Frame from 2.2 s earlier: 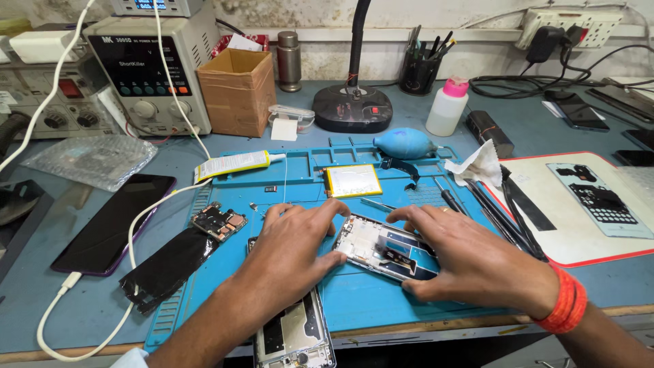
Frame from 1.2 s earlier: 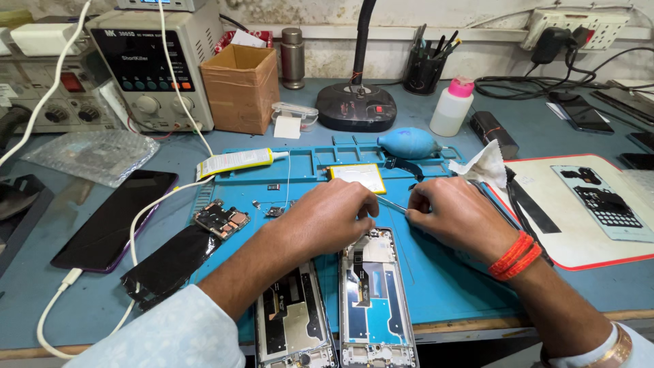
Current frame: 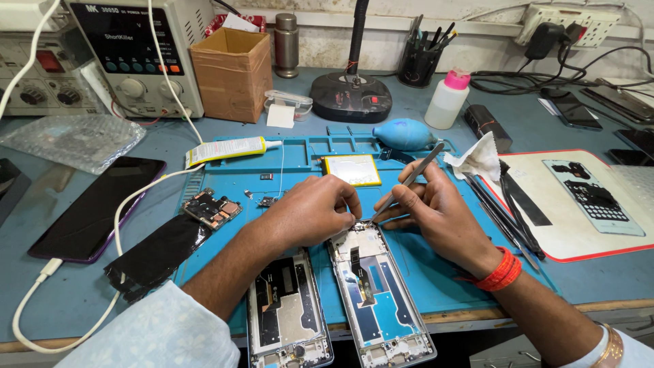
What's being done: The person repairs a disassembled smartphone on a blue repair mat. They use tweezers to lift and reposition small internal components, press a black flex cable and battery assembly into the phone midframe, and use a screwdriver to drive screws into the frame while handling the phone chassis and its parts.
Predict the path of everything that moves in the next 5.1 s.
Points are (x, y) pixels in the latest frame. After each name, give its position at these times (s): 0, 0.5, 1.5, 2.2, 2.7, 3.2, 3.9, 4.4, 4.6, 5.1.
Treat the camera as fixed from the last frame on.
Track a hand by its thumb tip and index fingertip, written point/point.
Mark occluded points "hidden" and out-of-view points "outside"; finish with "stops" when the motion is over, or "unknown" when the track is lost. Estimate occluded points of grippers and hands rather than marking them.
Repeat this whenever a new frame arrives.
left hand: (346, 222)/(353, 217) (347, 223)/(354, 218) (348, 223)/(359, 224) (349, 223)/(365, 227) (356, 230)/(367, 229) (357, 228)/(365, 227) (350, 224)/(358, 225) (346, 230)/(356, 231) stops

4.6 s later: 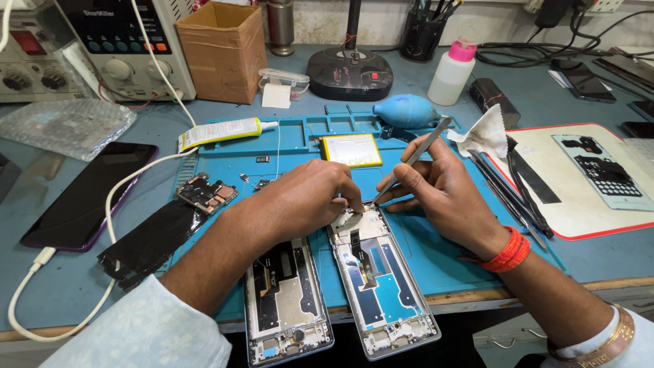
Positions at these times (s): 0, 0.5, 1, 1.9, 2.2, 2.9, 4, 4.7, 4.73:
phone midframe with open cutouts: (382, 279) (382, 279) (382, 280) (382, 280) (382, 277) (368, 239) (383, 210) stops
metal tweezers: (413, 158) (412, 160) (413, 160) (413, 160) (437, 141) (525, 112) (511, 113) (416, 148) (412, 149)
left hand: (347, 211)/(360, 213) (346, 213)/(360, 213) (341, 212)/(357, 209) (343, 211)/(354, 210) (340, 207)/(352, 204) (307, 195)/(314, 185) (302, 208)/(320, 202) (319, 209)/(326, 193) (319, 209)/(324, 195)
right hand: (400, 168)/(405, 161) (400, 169)/(405, 162) (400, 170)/(404, 161) (401, 169)/(405, 161) (423, 145)/(427, 142) (509, 101)/(518, 103) (492, 107)/(500, 106) (404, 159)/(414, 144) (401, 160)/(410, 145)

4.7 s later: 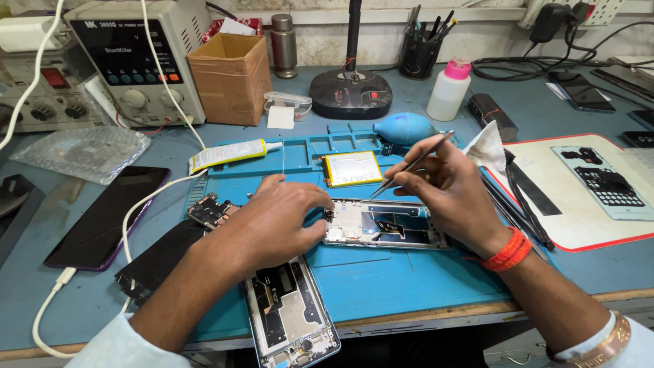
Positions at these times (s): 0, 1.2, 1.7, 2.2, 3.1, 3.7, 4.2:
metal tweezers: (412, 165) (414, 160) (425, 158) (426, 157) (401, 169) (409, 165) (415, 163)
left hand: (322, 225)/(328, 211) (321, 225)/(331, 214) (359, 206)/(350, 207) (348, 214)/(345, 219) (344, 206)/(351, 195) (371, 214)/(362, 207) (371, 213)/(366, 209)
right hand: (402, 175)/(410, 160) (400, 172)/(411, 159) (411, 164)/(424, 150) (412, 162)/(423, 150) (391, 179)/(400, 162) (398, 173)/(408, 158) (404, 169)/(413, 155)

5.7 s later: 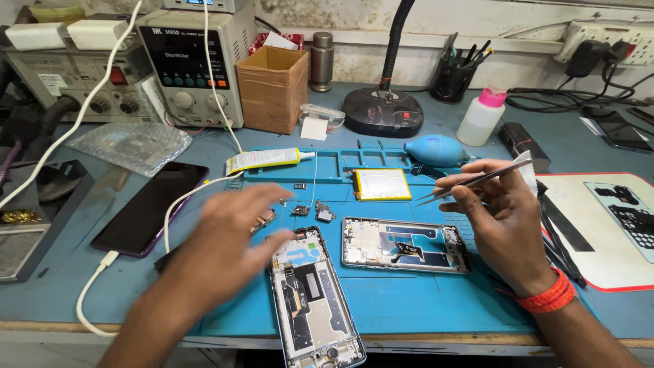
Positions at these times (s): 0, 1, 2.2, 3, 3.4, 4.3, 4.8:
phone midframe with open cutouts: (405, 245) (415, 258) (399, 263) (399, 263) (399, 263) (418, 261) (421, 259)
metal tweezers: (474, 181) (484, 182) (397, 194) (391, 199) (390, 199) (438, 210) (426, 218)
left hand: (289, 235)/(287, 195) (359, 294)/(357, 257) (354, 295)/(351, 269) (357, 294)/(354, 269) (355, 294)/(352, 270) (355, 291)/(354, 255) (283, 223)/(290, 193)
right hand: (457, 190)/(463, 170) (464, 191)/(465, 164) (386, 203)/(384, 196) (381, 207)/(380, 206) (380, 208)/(380, 204) (439, 220)/(425, 205) (426, 226)/(414, 209)

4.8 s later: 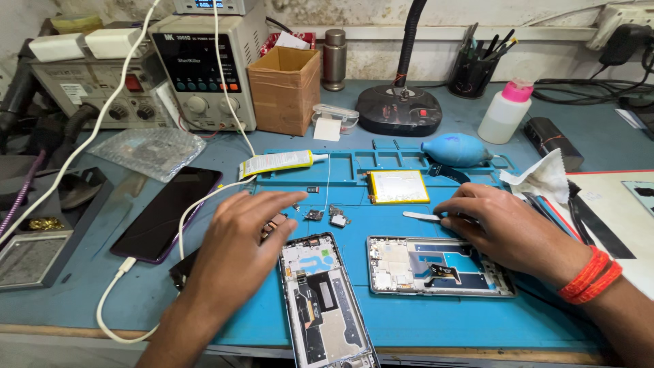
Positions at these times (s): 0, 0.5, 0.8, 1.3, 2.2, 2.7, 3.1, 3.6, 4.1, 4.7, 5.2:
phone motherboard with attached black sheet: (269, 227) (257, 224) (259, 218) (305, 177) (415, 164) (457, 138) (447, 139) (446, 140) (440, 141) (419, 181) (416, 187)
left hand: (296, 227)/(303, 196) (275, 241)/(267, 176) (278, 230)/(267, 169) (325, 178)/(295, 94) (404, 180)/(385, 88) (321, 148)/(322, 128) (336, 160)/(337, 142) (342, 164)/(343, 147) (347, 171)/(349, 155) (353, 181)/(354, 166) (355, 182)/(356, 168)
right hand: (445, 229)/(433, 210) (441, 225)/(434, 210) (439, 226)/(433, 209) (434, 203)/(420, 166) (413, 181)/(409, 114) (440, 158)/(462, 80) (436, 165)/(454, 89) (435, 168)/(450, 92) (433, 173)/(441, 100) (408, 213)/(398, 143) (407, 218)/(393, 153)

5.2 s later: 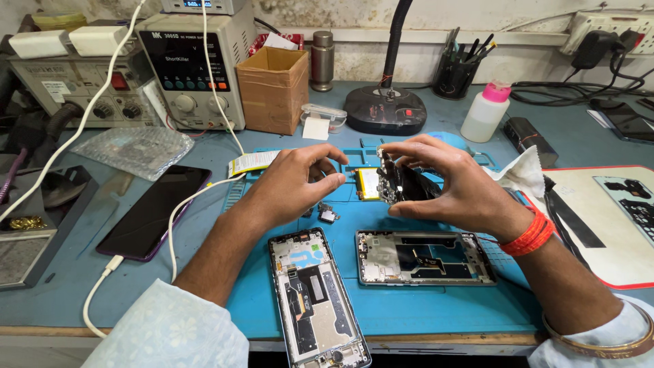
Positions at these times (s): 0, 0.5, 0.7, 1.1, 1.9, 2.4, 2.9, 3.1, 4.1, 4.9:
phone motherboard with attached black sheet: (404, 183) (403, 190) (398, 218) (399, 250) (414, 220) (404, 199) (390, 258) (403, 255) stops
left hand: (344, 180)/(345, 166) (346, 179)/(345, 167) (346, 180)/(345, 164) (350, 182)/(350, 165) (361, 237)/(364, 228) (355, 231)/(362, 225) (348, 212)/(353, 205) (350, 214)/(355, 206) (360, 256)/(365, 230) (360, 258)/(367, 225)
right hand: (395, 214)/(380, 150) (396, 221)/(379, 159) (390, 247)/(366, 196) (402, 282)/(371, 229) (418, 240)/(387, 199) (404, 221)/(382, 174) (387, 292)/(370, 236) (404, 286)/(389, 232) (402, 281)/(386, 231) (396, 283)/(383, 232)

